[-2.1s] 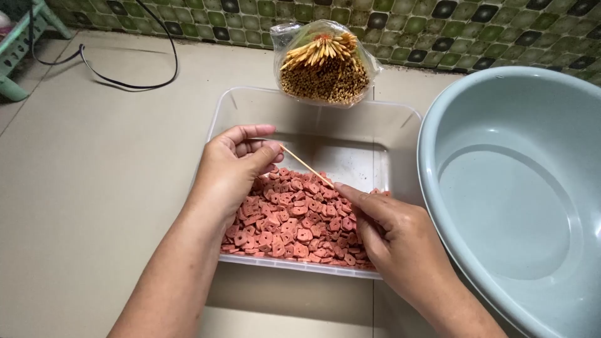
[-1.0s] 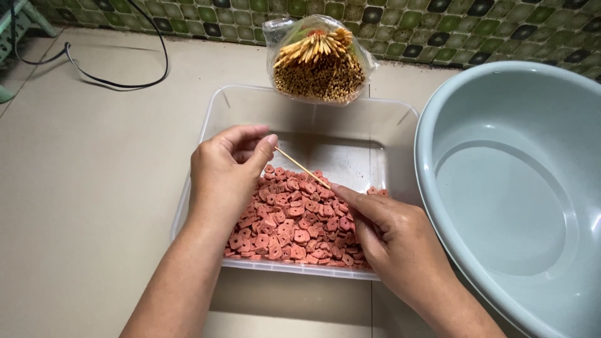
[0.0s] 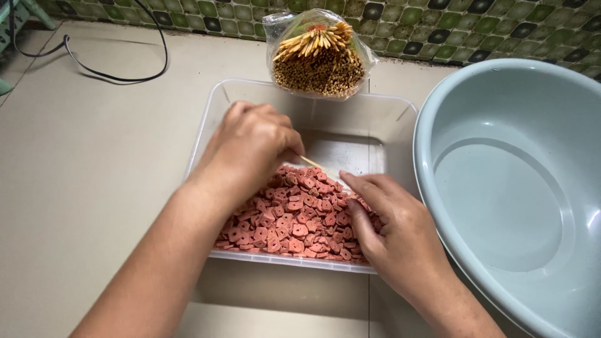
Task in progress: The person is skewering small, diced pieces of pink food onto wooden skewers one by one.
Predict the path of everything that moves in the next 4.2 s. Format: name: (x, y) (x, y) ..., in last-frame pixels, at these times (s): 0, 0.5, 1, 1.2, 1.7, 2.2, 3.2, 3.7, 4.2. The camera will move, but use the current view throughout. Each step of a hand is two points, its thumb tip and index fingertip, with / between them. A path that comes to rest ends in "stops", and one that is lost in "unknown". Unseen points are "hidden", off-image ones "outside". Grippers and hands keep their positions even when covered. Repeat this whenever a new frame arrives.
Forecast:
wooden skewer: (317, 166) (307, 139) (299, 133) stops
wooden skewer: hidden hidden hidden hidden hidden hidden (191, 57) (304, 162) (331, 179)
left hand: (301, 163)/(302, 155) (260, 131)/(268, 134) (253, 133)/(267, 138) (266, 131)/(271, 135) (339, 40)/(319, 31) (327, 44)/(318, 49) (124, 26)/(140, 22) (246, 121)/(256, 126) (309, 167)/(297, 175)
right hand: (357, 205)/(341, 174) (348, 207)/(346, 168) (349, 209)/(347, 170) (349, 208)/(348, 170) (349, 207)/(345, 173) (349, 207)/(344, 175) (350, 207)/(363, 152) (354, 210)/(341, 182) (359, 205)/(345, 184)

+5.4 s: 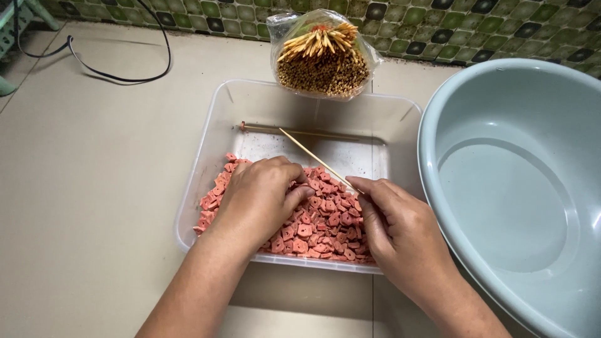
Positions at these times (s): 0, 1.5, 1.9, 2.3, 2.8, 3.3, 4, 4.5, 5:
wooden skewer: (338, 177) (333, 181) (336, 190) (334, 189) (335, 182) (327, 182) stops
left hand: (308, 191)/(297, 187) (309, 182)/(310, 179) (309, 181)/(307, 182) (310, 180)/(306, 180) (295, 165)/(296, 163) (276, 152)/(279, 147) (281, 148)/(285, 143) (283, 148)/(283, 136) (280, 145)/(282, 139)
right hand: (365, 201)/(351, 181) (364, 210)/(347, 190) (366, 217)/(348, 196) (364, 214)/(344, 194) (366, 212)/(349, 193) (362, 213)/(339, 187) stops

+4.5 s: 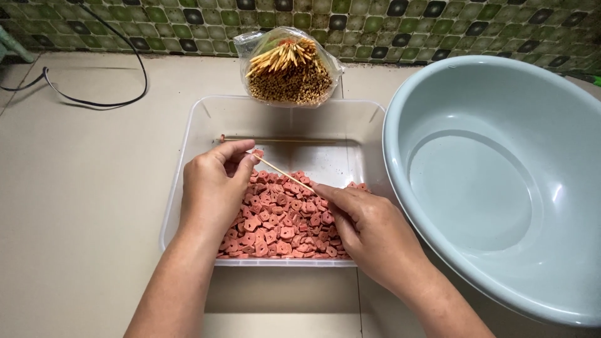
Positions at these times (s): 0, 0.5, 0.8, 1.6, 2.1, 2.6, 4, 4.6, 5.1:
wooden skewer: (302, 185) (302, 184) (299, 185) (298, 185) (297, 186) (295, 175) (286, 147) stops
left hand: (256, 156)/(256, 145) (253, 154)/(254, 148) (253, 158)/(257, 151) (260, 160)/(261, 152) (257, 159)/(262, 156) (268, 168)/(282, 166) (322, 90)/(302, 80) (284, 61)/(281, 69) (321, 94)/(320, 98)

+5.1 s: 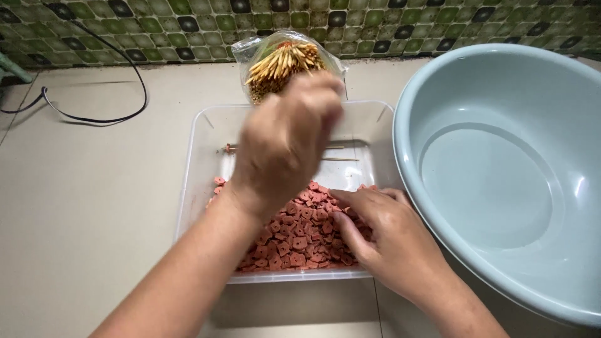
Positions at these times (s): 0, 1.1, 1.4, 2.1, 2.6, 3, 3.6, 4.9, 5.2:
wooden skewer: hidden (299, 128) (302, 141) (363, 194) (342, 197) (327, 209) (319, 188) stops
left hand: (332, 104)/(331, 107) (304, 207)/(307, 179) (289, 221)/(301, 196) (267, 234)/(300, 202) (248, 231)/(279, 208) (241, 239)/(275, 224) (322, 237)/(308, 221) (264, 224)/(294, 213) (267, 218)/(295, 204)
right hand: (336, 217)/(327, 197) (349, 209)/(354, 195) (346, 211)/(349, 179) (350, 212)/(349, 216) (339, 217)/(341, 212) (328, 229)/(319, 205) (357, 213)/(335, 193) stops

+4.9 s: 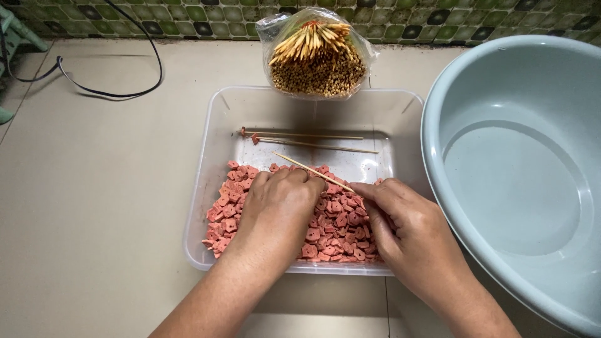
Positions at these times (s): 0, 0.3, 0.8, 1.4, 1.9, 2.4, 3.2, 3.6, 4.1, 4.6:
left hand: (278, 213)/(308, 204) (281, 207)/(310, 195) (315, 176)/(318, 167) (296, 155)/(297, 145) (282, 148)/(280, 136) (280, 144)/(277, 134) (286, 145)/(286, 128) (289, 150)/(291, 136) (290, 147)/(285, 132) (333, 188)/(335, 173)
right hand: (376, 210)/(352, 188) (376, 210)/(353, 187) (377, 203)/(359, 176) (375, 211)/(346, 182) (375, 209)/(348, 181) (378, 211)/(349, 183) (379, 209)/(350, 181) (377, 209)/(350, 181) (379, 211)/(350, 182) (373, 212)/(345, 183)

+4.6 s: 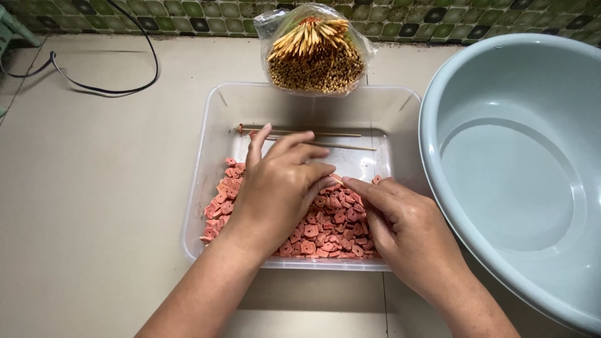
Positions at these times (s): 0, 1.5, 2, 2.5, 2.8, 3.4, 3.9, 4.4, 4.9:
wooden skewer: (338, 179) (322, 153) (327, 155) stops
wooden skewer: hidden hidden hidden hidden hidden hidden (328, 73) (321, 94) (336, 126)
left hand: (332, 185)/(333, 170) (306, 128)/(301, 143) (329, 71)/(331, 37) (331, 49)/(328, 19) (325, 45)/(320, 53) (362, 59)/(368, 74) (341, 121)/(341, 101) (323, 163)/(312, 129) (302, 202)/(299, 203)
right hand: (371, 209)/(343, 180) (366, 200)/(360, 174) (369, 200)/(360, 175) (367, 199)/(359, 175) (367, 201)/(359, 176) (369, 201)/(360, 176) (368, 201)/(358, 176) (366, 203)/(357, 177) (365, 198)/(359, 173)

